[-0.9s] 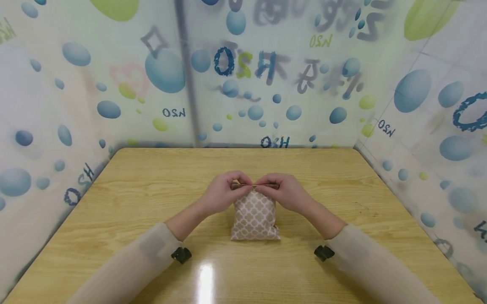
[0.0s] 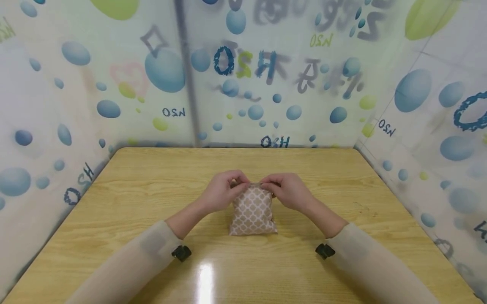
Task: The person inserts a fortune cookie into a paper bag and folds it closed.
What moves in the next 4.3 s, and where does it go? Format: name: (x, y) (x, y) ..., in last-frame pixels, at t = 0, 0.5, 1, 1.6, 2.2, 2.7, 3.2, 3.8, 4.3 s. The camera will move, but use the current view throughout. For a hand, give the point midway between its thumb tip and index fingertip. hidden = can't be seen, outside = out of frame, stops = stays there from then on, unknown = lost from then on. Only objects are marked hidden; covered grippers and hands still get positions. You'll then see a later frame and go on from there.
left hand: (245, 186) (236, 185) (235, 183) (242, 184) (242, 186) (237, 184) stops

